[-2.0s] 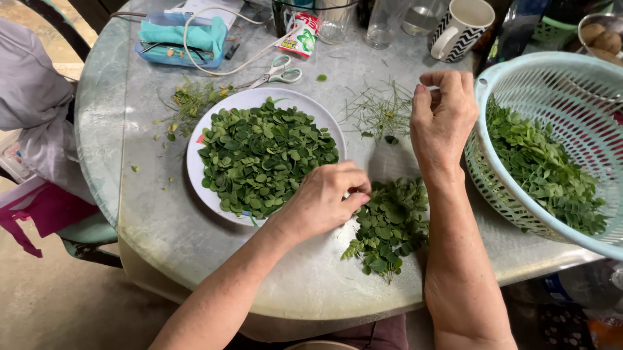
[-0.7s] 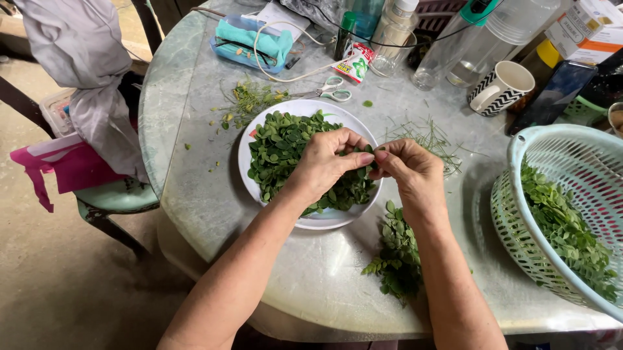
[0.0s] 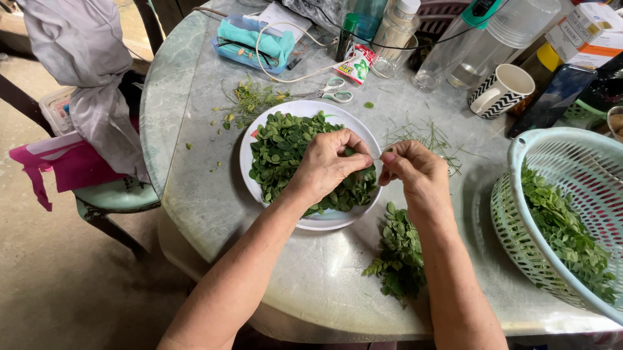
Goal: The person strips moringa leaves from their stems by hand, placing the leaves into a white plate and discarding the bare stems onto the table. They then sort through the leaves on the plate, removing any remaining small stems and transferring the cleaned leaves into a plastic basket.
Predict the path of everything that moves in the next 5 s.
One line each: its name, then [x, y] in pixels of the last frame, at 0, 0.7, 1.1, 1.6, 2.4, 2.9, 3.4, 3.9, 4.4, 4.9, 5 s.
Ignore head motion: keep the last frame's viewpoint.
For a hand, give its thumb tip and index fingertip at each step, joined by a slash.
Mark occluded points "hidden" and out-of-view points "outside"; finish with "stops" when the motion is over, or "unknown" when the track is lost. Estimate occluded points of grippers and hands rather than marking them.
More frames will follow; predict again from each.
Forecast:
leafy moringa sprig: hidden hidden hidden hidden hidden [419, 236] [429, 233] [419, 199] [396, 157] [380, 152] [379, 151]
left hand: [369, 160]/[364, 157] [369, 161]/[368, 155] [359, 154]/[356, 157] [361, 159]/[356, 158] [367, 162]/[360, 160] [407, 240]/[402, 232] [412, 226]/[410, 226] [401, 199]/[403, 195] [379, 164]/[381, 163] [367, 154]/[366, 149] [367, 153]/[365, 149]
right hand: [387, 155]/[387, 158] [382, 153]/[383, 155] [410, 144]/[408, 144] [378, 166]/[379, 161] [376, 164]/[377, 160] [454, 138]/[464, 126] [450, 136]/[458, 129] [446, 132]/[440, 131] [423, 139]/[416, 140] [402, 140]/[389, 144] [410, 137]/[394, 140]

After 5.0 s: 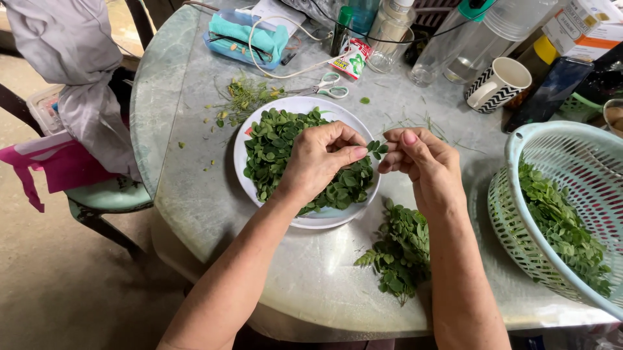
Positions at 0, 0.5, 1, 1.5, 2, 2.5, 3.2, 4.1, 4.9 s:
leafy moringa sprig: [377, 149] [378, 152] [376, 156] [376, 156] [368, 161] [359, 157] [367, 156] hidden hidden
left hand: [364, 151]/[362, 147] [373, 149]/[373, 148] [372, 159]/[370, 153] [370, 162]/[367, 157] [366, 165]/[362, 161] [354, 161]/[352, 157] [362, 157]/[359, 153] [351, 126]/[358, 138] [351, 180]/[349, 173]
right hand: [407, 135]/[392, 138] [382, 150]/[381, 154] [385, 152]/[382, 157] [389, 152]/[386, 156] [429, 134]/[426, 139] [465, 130]/[462, 131] [374, 152]/[368, 156] [392, 145]/[397, 136] [415, 140]/[414, 138]

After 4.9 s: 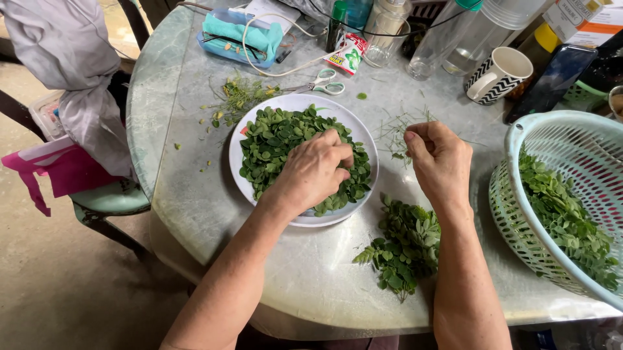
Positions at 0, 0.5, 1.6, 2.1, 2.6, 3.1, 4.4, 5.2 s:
left hand: [347, 176]/[345, 169] [346, 176]/[347, 167] [349, 156]/[344, 156] [359, 158]/[359, 152] [346, 144]/[344, 141] [357, 159]/[355, 149] [229, 104]/[205, 89] [326, 189]/[331, 187]
right hand: [411, 134]/[411, 131] [401, 139]/[400, 134] [367, 158]/[366, 156] [369, 158]/[367, 161] [373, 157]/[372, 158] [369, 161]/[368, 162] [354, 167]/[349, 157] [343, 189]/[338, 177]

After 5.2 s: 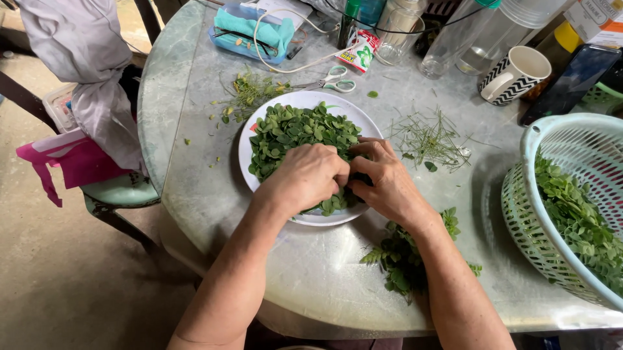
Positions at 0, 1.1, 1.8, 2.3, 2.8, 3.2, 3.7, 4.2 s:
left hand: [335, 186]/[340, 184] [357, 149]/[349, 148] [329, 131]/[324, 132] [348, 144]/[342, 147] [347, 139]/[340, 144] [346, 179]/[363, 159] [335, 136]/[336, 130] [344, 157]/[349, 148]
right hand: [352, 187]/[347, 174] [360, 159]/[361, 145] [359, 162]/[360, 152] [365, 158]/[365, 151] [416, 134]/[413, 132] [455, 132]/[455, 129] [457, 125]/[465, 123] [387, 149]/[382, 132]

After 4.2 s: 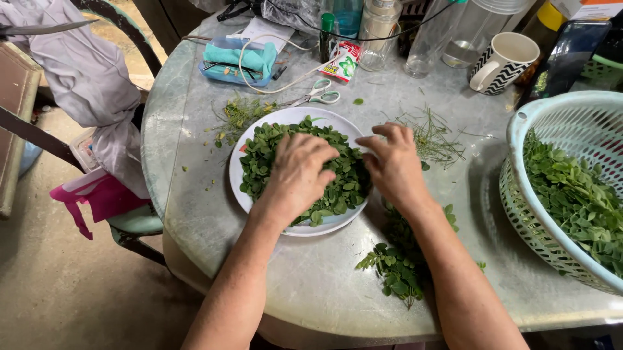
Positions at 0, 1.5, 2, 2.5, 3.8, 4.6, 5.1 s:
thin moringa stem with leaflets: hidden [334, 150] [342, 149] [336, 154] [368, 138] [364, 141] [376, 133]
left hand: [326, 170]/[330, 160] [330, 154]/[327, 144] [329, 162]/[326, 159] [333, 161]/[325, 158] [317, 147]/[312, 141] [346, 163]/[343, 159] [333, 158]/[330, 155]
right hand: [370, 157]/[362, 141] [347, 160]/[347, 155] [355, 153]/[352, 147] [348, 158]/[346, 149] [372, 140]/[370, 145] [365, 144]/[364, 147] [379, 136]/[378, 140]

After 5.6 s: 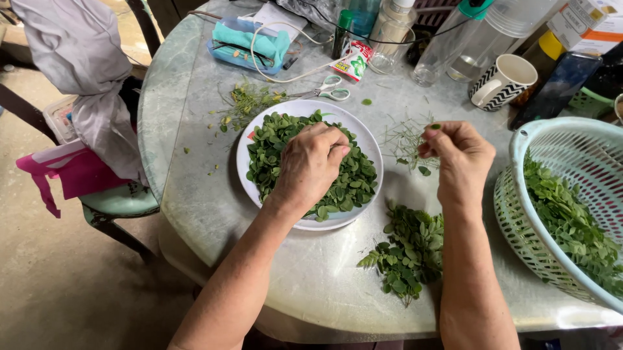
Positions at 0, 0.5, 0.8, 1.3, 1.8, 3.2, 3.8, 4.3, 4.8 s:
left hand: [347, 148]/[342, 147] [362, 183]/[369, 165] [344, 155]/[348, 154] [344, 151]/[339, 136] [331, 143]/[329, 137] [298, 160]/[301, 157] [299, 190]/[302, 195] [327, 166]/[321, 165] [339, 168]/[335, 160]
right hand: [430, 131]/[430, 131] [440, 137]/[450, 120] [433, 135]/[444, 123] [369, 171]/[372, 155] [364, 173]/[366, 155] [369, 155]/[363, 144] [372, 158]/[368, 150] [349, 175]/[346, 159] [351, 170]/[351, 166]

